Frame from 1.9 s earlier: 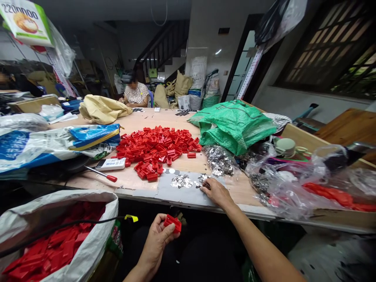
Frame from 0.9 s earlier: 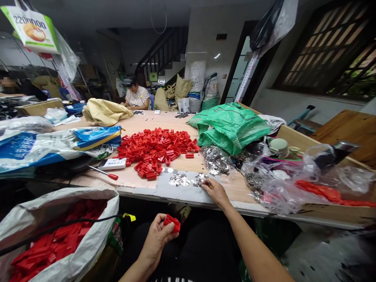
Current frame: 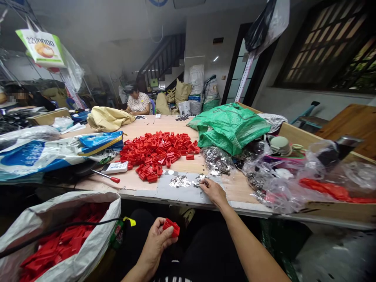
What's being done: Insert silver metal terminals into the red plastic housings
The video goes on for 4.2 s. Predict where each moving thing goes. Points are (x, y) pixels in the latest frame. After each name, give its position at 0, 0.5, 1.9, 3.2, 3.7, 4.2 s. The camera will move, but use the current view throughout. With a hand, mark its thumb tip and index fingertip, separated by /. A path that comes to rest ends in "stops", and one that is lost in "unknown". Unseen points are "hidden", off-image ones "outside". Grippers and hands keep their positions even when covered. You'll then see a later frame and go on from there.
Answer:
red plastic housing: (172, 227) (170, 229) (167, 196) (174, 197) (179, 202) (177, 200)
left hand: (172, 225)/(169, 225) (171, 226)/(167, 225) (169, 199)/(167, 191) (178, 200)/(176, 190) (182, 204)/(181, 193) (181, 204)/(179, 195)
right hand: (202, 185)/(201, 186) (201, 184)/(202, 187) (182, 192)/(181, 193) (181, 195)/(178, 199) (182, 197)/(186, 198) (182, 195)/(185, 199)

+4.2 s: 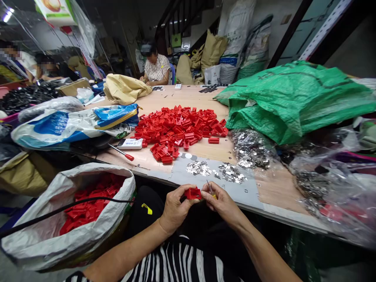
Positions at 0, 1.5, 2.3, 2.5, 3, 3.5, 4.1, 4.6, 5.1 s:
red plastic housing: (194, 193) (178, 186) (181, 180) stops
small yellow-handled screwdriver: (211, 192) hidden (205, 174) (206, 174) (198, 177) (197, 182) (199, 182) (194, 184) (193, 182)
left hand: (199, 199)/(197, 188) (180, 187)/(179, 177) (181, 179)/(180, 169) (182, 179)/(182, 170) (182, 175)/(182, 168) (184, 177)/(183, 167) (187, 183)/(189, 171) (188, 183)/(190, 170) (188, 184)/(190, 174)
right hand: (201, 190)/(204, 193) (198, 172)/(196, 172) (201, 173)/(201, 173) (202, 175)/(200, 174) (195, 178)/(192, 179) (194, 182)/(189, 179) (197, 183)/(192, 179) (196, 183)/(191, 183) (194, 183)/(190, 183)

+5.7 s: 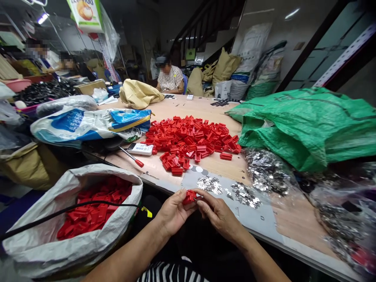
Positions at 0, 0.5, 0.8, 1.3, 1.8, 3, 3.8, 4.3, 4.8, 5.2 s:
red plastic housing: (190, 197) (187, 196) (188, 197) (167, 182) hidden hidden hidden hidden hidden hidden
red plastic housing: (177, 172) (177, 172) (177, 172) (177, 172) (176, 170) (194, 207) (202, 203) stops
small yellow-handled screwdriver: (201, 197) (198, 195) hidden hidden hidden hidden (223, 204) (218, 206) (221, 207) (215, 211)
left hand: (187, 190)/(188, 192) (182, 188)/(188, 191) (183, 189)/(187, 191) (168, 185)/(178, 184) (164, 190)/(173, 193) (195, 208)/(192, 200) (205, 208)/(201, 197) (203, 210)/(200, 198) stops
right hand: (199, 201)/(191, 189) (196, 200)/(188, 189) (196, 192)/(188, 193) (169, 185)/(169, 184) (180, 174)/(175, 166) (234, 197)/(232, 197) (217, 204)/(215, 205) (210, 204)/(207, 205) (210, 205)/(212, 207) (210, 208)/(208, 209)

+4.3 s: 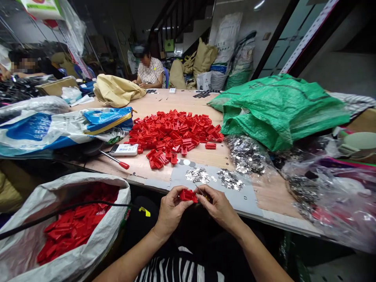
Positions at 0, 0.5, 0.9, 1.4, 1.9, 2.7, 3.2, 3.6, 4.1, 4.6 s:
red plastic housing: (189, 196) (188, 198) (188, 198) (187, 199) (190, 201) (192, 210) (179, 198) (179, 198) (179, 194) (183, 191)
small yellow-handled screwdriver: (206, 195) (208, 196) (203, 200) (203, 201) (207, 199) (206, 208) (204, 194) (202, 185) (201, 176) (199, 192)
left hand: (192, 201)/(188, 190) (193, 203)/(191, 192) (191, 202)/(191, 191) (189, 203)/(191, 192) (191, 205)/(194, 195) (195, 216)/(193, 203) (182, 202)/(178, 193) (182, 201)/(178, 192) (179, 196)/(176, 187) (186, 194)/(185, 180)
right hand: (198, 194)/(195, 196) (199, 195)/(200, 197) (199, 199)/(196, 199) (196, 199)/(193, 202) (197, 198)/(200, 199) (202, 212)/(198, 206) (195, 179)/(195, 180) (193, 179)/(194, 179) (196, 174)/(197, 176) (188, 193)/(192, 190)

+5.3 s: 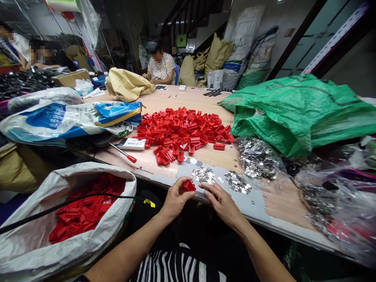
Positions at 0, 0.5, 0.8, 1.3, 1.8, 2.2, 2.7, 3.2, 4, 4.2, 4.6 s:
red plastic housing: (188, 186) (191, 187) (192, 187) (192, 188) (188, 190) (192, 195) (191, 196) (162, 177) hidden hidden hidden
red plastic housing: (180, 157) (180, 157) (180, 157) (180, 157) (180, 157) (180, 157) (180, 157) (180, 157) (181, 158) (175, 182) (194, 204)
small yellow-handled screwdriver: (207, 190) (202, 195) (202, 195) (200, 193) (207, 195) (205, 196) hidden hidden hidden hidden hidden
left hand: (195, 192)/(193, 180) (195, 192)/(199, 181) (196, 193)/(199, 181) (195, 193)/(199, 181) (196, 195)/(193, 184) (189, 186)/(191, 188) (187, 188)/(192, 191) (172, 185)/(182, 187) (169, 187)/(176, 190) (170, 185)/(177, 186) (194, 202)/(192, 195)
right hand: (205, 191)/(199, 188) (203, 193)/(200, 195) (203, 193)/(200, 195) (203, 193)/(198, 196) (207, 195)/(202, 194) (201, 200)/(193, 188) (200, 194)/(191, 193) (166, 179)/(165, 178) (181, 170)/(178, 165) (182, 193)/(174, 190) (211, 204)/(206, 203)

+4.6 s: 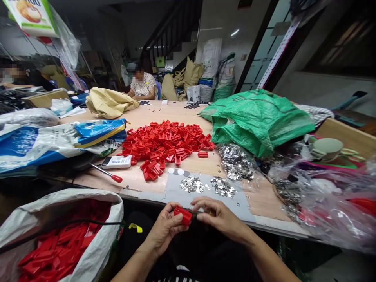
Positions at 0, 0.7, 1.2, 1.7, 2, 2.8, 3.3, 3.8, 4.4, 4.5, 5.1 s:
red plastic housing: (183, 216) (182, 209) (180, 205) (180, 208) (181, 209) (182, 209) (184, 214) (185, 217) (185, 216) (183, 211) (174, 204)
small yellow-handled screwdriver: hidden hidden (197, 203) (194, 206) (194, 206) (199, 204) (196, 205) (198, 208) (198, 208) (205, 189) (202, 171)
left hand: (183, 214)/(181, 207) (186, 214)/(181, 204) (184, 211)/(181, 197) (184, 213)/(184, 199) (181, 213)/(184, 201) (183, 214)/(184, 201) (186, 216)/(188, 205) (190, 221)/(190, 208) (188, 222)/(186, 209) (186, 217)/(183, 205) (174, 204)/(171, 190)
right hand: (199, 213)/(195, 213) (212, 187)/(210, 187) (193, 203)/(190, 205) (191, 205)/(187, 208) (191, 207)/(186, 208) (192, 204)/(193, 206) (187, 209)/(194, 208) (188, 212)/(193, 210) (193, 208)/(190, 208) (195, 189)/(195, 190) (198, 174)/(198, 175)

